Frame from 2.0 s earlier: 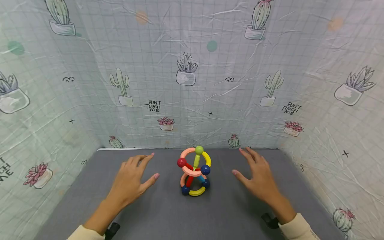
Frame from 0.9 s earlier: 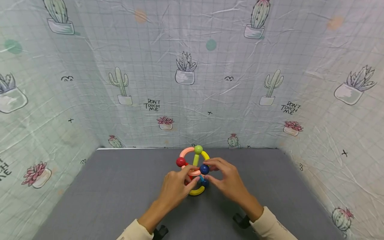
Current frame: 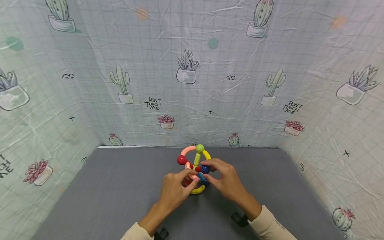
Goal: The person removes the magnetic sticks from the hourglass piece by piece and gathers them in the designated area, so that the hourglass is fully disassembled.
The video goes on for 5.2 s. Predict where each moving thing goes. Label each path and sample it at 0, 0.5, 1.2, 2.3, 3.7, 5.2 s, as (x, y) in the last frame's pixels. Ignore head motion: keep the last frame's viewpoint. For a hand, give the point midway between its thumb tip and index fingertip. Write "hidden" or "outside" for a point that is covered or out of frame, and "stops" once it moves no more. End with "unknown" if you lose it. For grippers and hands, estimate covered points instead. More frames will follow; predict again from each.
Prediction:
pink curved magnetic stick: (189, 170) (186, 176) (164, 186) (108, 194) (91, 203) (91, 203)
dark blue magnetic ball: (205, 169) (206, 169) (205, 170) (205, 170) (205, 170) (193, 172)
left hand: (197, 178) (191, 183) (162, 190) (109, 194) (154, 176) (195, 174)

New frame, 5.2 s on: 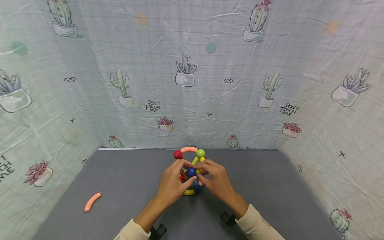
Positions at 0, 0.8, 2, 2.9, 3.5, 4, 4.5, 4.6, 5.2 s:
dark blue magnetic ball: (191, 172) (187, 171) (136, 160) (128, 163) stops
left hand: (193, 174) (189, 172) (137, 160) (128, 163) (137, 154) (172, 148) (184, 154) stops
right hand: (194, 173) (193, 174) (194, 174) (194, 174) (193, 175) (193, 175) (188, 177) stops

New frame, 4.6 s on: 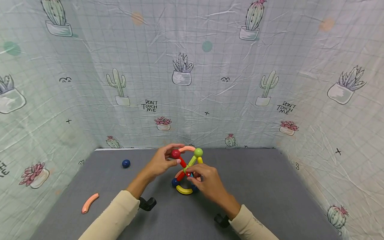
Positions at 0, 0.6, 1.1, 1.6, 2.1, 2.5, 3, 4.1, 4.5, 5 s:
red straight magnetic stick: (188, 174) (187, 177) (198, 175) (228, 173) (252, 177) (257, 183) hidden (255, 185) stops
right hand: (185, 176) (185, 174) (198, 176) (229, 174) (253, 180) (258, 187) (237, 175) (197, 162) (198, 166) (198, 159)

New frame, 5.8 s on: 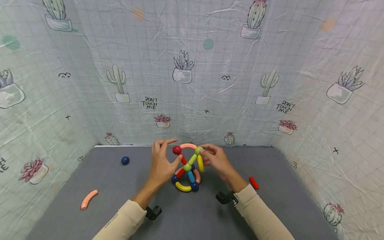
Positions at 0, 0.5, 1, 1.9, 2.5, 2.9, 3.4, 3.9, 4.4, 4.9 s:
yellow curved magnetic stick: (200, 163) (199, 162) (196, 162) (149, 175) (110, 190) (106, 195) (105, 197) stops
left hand: (179, 149) (199, 162) (197, 161) (150, 175) (112, 190) (108, 197) (128, 180) (168, 155) (181, 150) (180, 151)

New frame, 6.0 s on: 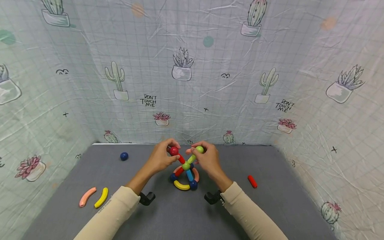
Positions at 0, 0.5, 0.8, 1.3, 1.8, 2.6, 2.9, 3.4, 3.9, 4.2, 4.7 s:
red magnetic ball: (173, 151) (169, 149) (152, 147) (124, 148) (111, 153) (114, 158) stops
left hand: (179, 153) (174, 149) (156, 148) (126, 149) (112, 153) (116, 153) (133, 143) (178, 145) (193, 153) stops

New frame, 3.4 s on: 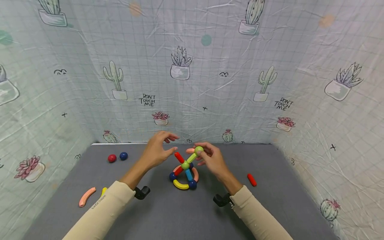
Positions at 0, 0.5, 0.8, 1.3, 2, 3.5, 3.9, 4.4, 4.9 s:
pink curved magnetic stick: (190, 151) (190, 151) (190, 151) (188, 150) (172, 138) (110, 194) (108, 194) (106, 195) (105, 196)
left hand: (176, 144) (192, 153) (192, 152) (191, 151) (175, 138) (116, 190) (112, 189) (143, 168) (186, 151)

